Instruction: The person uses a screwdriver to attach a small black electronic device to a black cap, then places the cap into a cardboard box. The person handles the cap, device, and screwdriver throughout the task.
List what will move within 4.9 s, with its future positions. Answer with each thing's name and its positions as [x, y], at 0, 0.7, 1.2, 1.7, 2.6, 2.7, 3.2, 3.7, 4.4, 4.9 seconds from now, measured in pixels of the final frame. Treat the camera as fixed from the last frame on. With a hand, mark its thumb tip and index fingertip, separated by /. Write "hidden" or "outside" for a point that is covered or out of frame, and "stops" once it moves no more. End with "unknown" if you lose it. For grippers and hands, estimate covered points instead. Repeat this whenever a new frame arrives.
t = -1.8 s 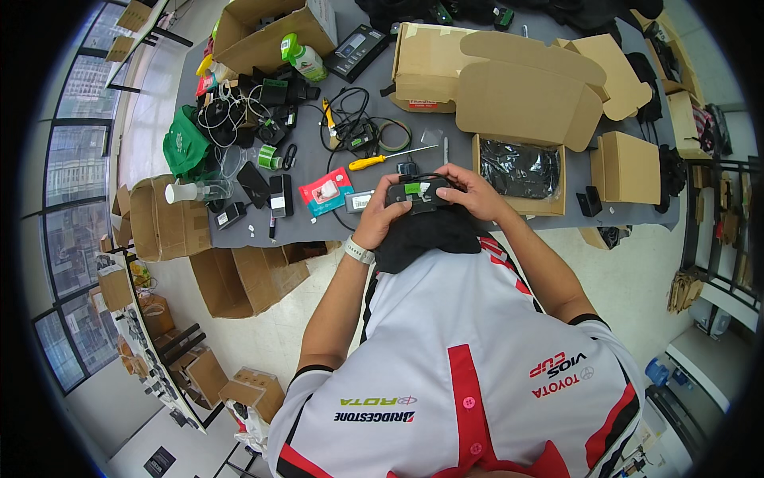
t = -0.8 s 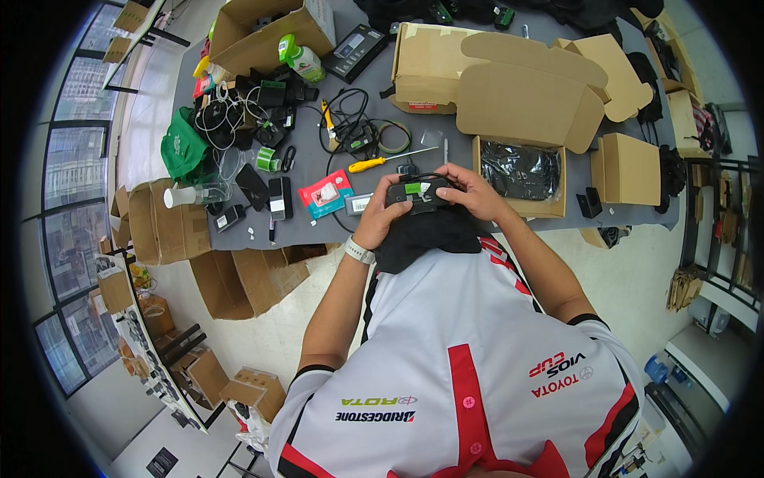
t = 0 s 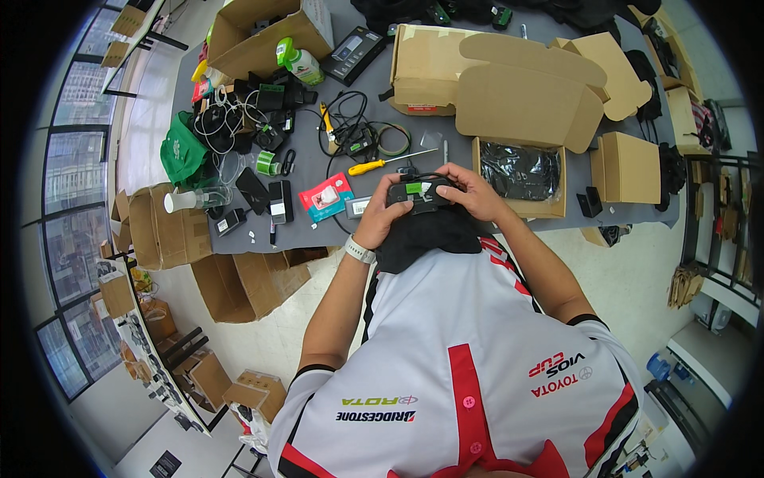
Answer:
black cap with mounted device: [425, 225] [421, 214] [429, 179] [480, 189] [472, 205] [472, 205] [523, 175] [516, 213] [497, 216] [490, 223]
left hand: [411, 204]/[407, 179] [403, 196]/[393, 175] [455, 218]/[452, 168] [430, 203]/[425, 182] [456, 224]/[451, 195] [456, 223]/[451, 194] [423, 224]/[414, 204] [396, 174]/[386, 175] [412, 163]/[396, 160] [415, 165]/[401, 159]
right hand: [437, 190]/[433, 183] [435, 188]/[444, 161] [450, 169]/[441, 158] [499, 189]/[493, 164] [480, 217]/[477, 185] [480, 217]/[479, 184] [539, 183]/[545, 152] [534, 215]/[526, 187] [508, 209]/[508, 188] [514, 221]/[518, 203]

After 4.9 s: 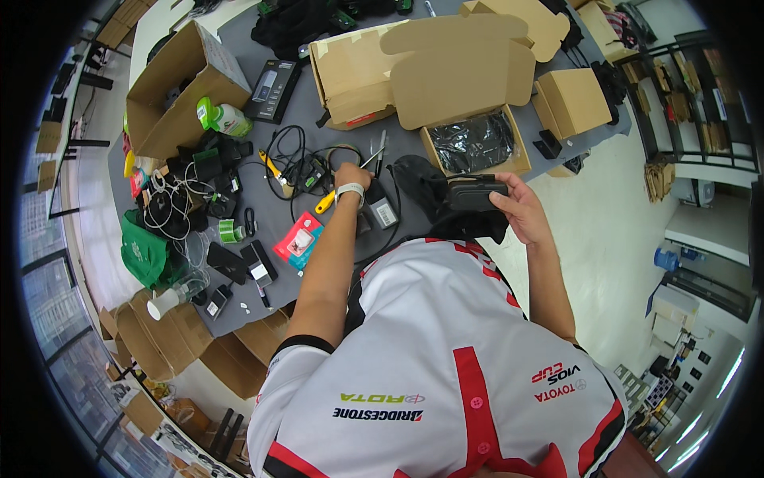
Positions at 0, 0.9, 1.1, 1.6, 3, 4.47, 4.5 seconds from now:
black cap with mounted device: [419, 183] [419, 183] [419, 183] [395, 161] [417, 185] [411, 169] [410, 166]
left hand: [371, 175]/[355, 175] [367, 166]/[361, 178] [373, 161]/[370, 174] [361, 154]/[374, 145] [310, 190]/[305, 187] [397, 171]/[373, 146] [395, 171]/[366, 150]
right hand: [492, 195]/[489, 176] [491, 182]/[487, 167] [492, 178]/[486, 160] [483, 203]/[472, 176] [502, 200]/[490, 171] [495, 214]/[489, 178] [493, 214]/[488, 178]

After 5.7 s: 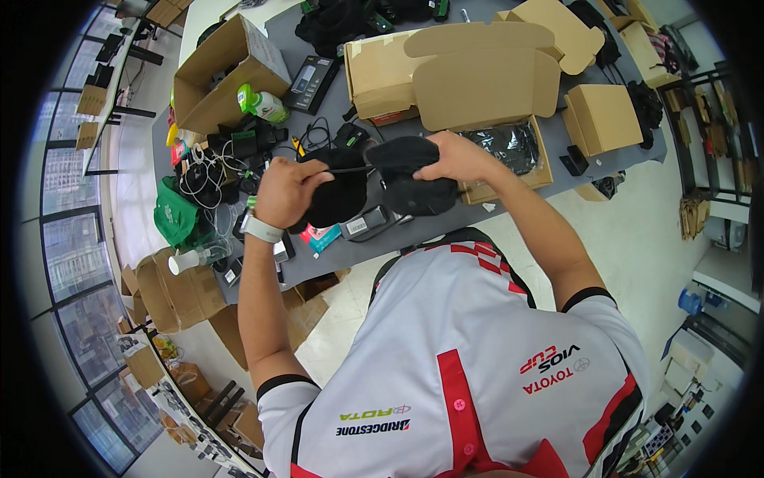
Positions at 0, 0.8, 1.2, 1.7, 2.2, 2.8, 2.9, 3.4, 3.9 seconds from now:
black cap with mounted device: [413, 174] [537, 127] [547, 104] [472, 159] [528, 149] [518, 172] [525, 163] [472, 189] [541, 169]
black cap with mounted device: [334, 186] [274, 180] [304, 175] [312, 153] stops
long black cable: [349, 170] [366, 125] [385, 106] [429, 162] [422, 114] [400, 155] [395, 159] [414, 169] [288, 181]
left hand: [329, 176]/[323, 173] [240, 152]/[242, 152] [277, 167]/[272, 172] [404, 174]/[406, 168] [285, 150]/[273, 119] [347, 164]/[349, 154] [314, 160]/[313, 153] [408, 167]/[410, 165] [346, 160]/[354, 151]
right hand: [418, 180]/[414, 164] [579, 141]/[561, 123] [587, 99]/[568, 84] [491, 140]/[473, 139] [537, 144]/[525, 146] [532, 166]/[525, 173] [539, 160]/[530, 164] [487, 188]/[484, 183] [543, 143]/[538, 145]

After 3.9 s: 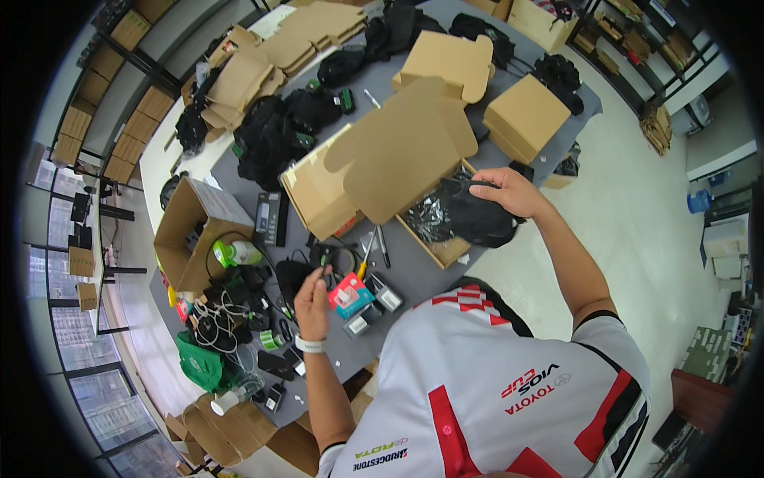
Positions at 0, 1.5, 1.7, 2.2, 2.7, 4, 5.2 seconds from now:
black cap with mounted device: [292, 278] [292, 278] [305, 286] [314, 290] [344, 310] [408, 293] [353, 264]
long black cable: [284, 313] [291, 330] [285, 331] [285, 347] [266, 335] [324, 249] [269, 316]
left hand: [322, 281]/[325, 270] [307, 347]/[312, 337] [302, 353]/[312, 339] [297, 347]/[306, 338] [316, 334]/[324, 332] [355, 322]/[359, 320] [356, 304]/[350, 288]
right hand: [471, 190]/[471, 193] [276, 252]/[270, 243] [280, 276]/[281, 262] [300, 289]/[302, 286] [339, 290]/[340, 297] [388, 268]/[403, 272] [366, 319]/[347, 306]

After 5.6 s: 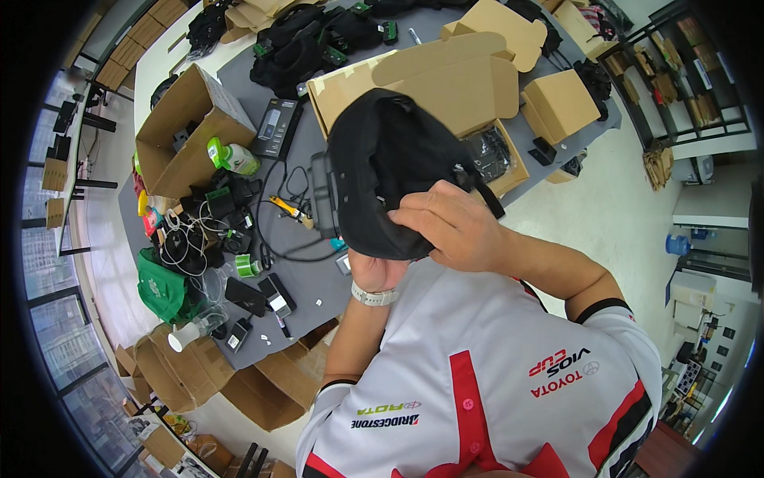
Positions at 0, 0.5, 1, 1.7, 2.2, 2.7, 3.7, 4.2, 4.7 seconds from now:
black cap with mounted device: [394, 167] [399, 174] [442, 225] [438, 229] [425, 226] [423, 232] [428, 235] [419, 224] [421, 227]
long black cable: [281, 255] [308, 255] [294, 160] [318, 152] [332, 135] [323, 144] [331, 215] [330, 136] [327, 134]
left hand: [364, 230]/[376, 204] [373, 219]/[389, 224] [394, 222]/[413, 232] [410, 227]/[405, 232] [423, 240]/[414, 250] [396, 240]/[384, 238] [397, 253]/[399, 262] [423, 234]/[413, 253] [413, 230]/[401, 248]
right hand: [420, 234]/[399, 214] [398, 223]/[406, 200] [411, 203]/[418, 206] [407, 209]/[401, 215] [399, 202]/[393, 213] [398, 218]/[392, 222] [410, 228]/[406, 221] [393, 205]/[388, 212] [395, 211]/[392, 217]

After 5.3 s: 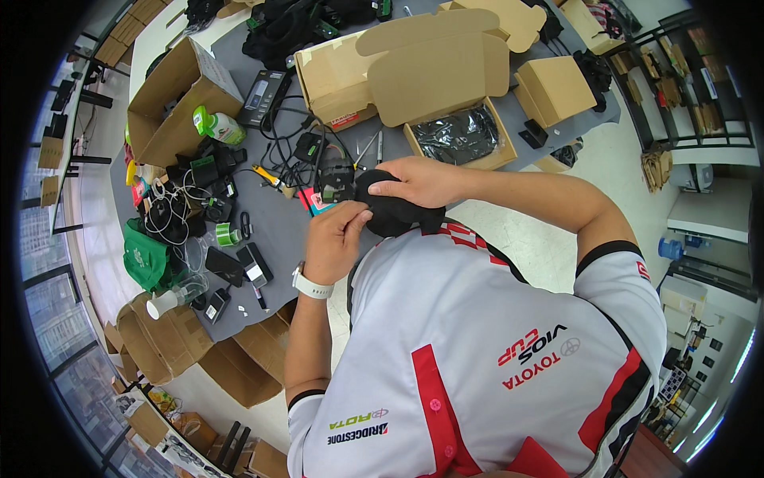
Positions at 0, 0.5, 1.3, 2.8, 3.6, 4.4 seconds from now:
black cap with mounted device: [394, 207] [405, 214] [410, 215] [391, 230] [396, 236] [391, 244]
long black cable: [295, 179] [304, 155] [294, 184] [288, 184] [293, 203] [299, 199]
left hand: [366, 212]/[365, 210] [356, 217]/[355, 216] [360, 224]/[355, 228] [354, 232]/[340, 217] [357, 212]/[375, 229] [347, 215]/[365, 237]
right hand: [372, 190]/[373, 188] [406, 215]/[407, 218] [385, 209]/[399, 215] [397, 229]/[390, 222] [387, 224]/[382, 212] [378, 230]/[381, 220]

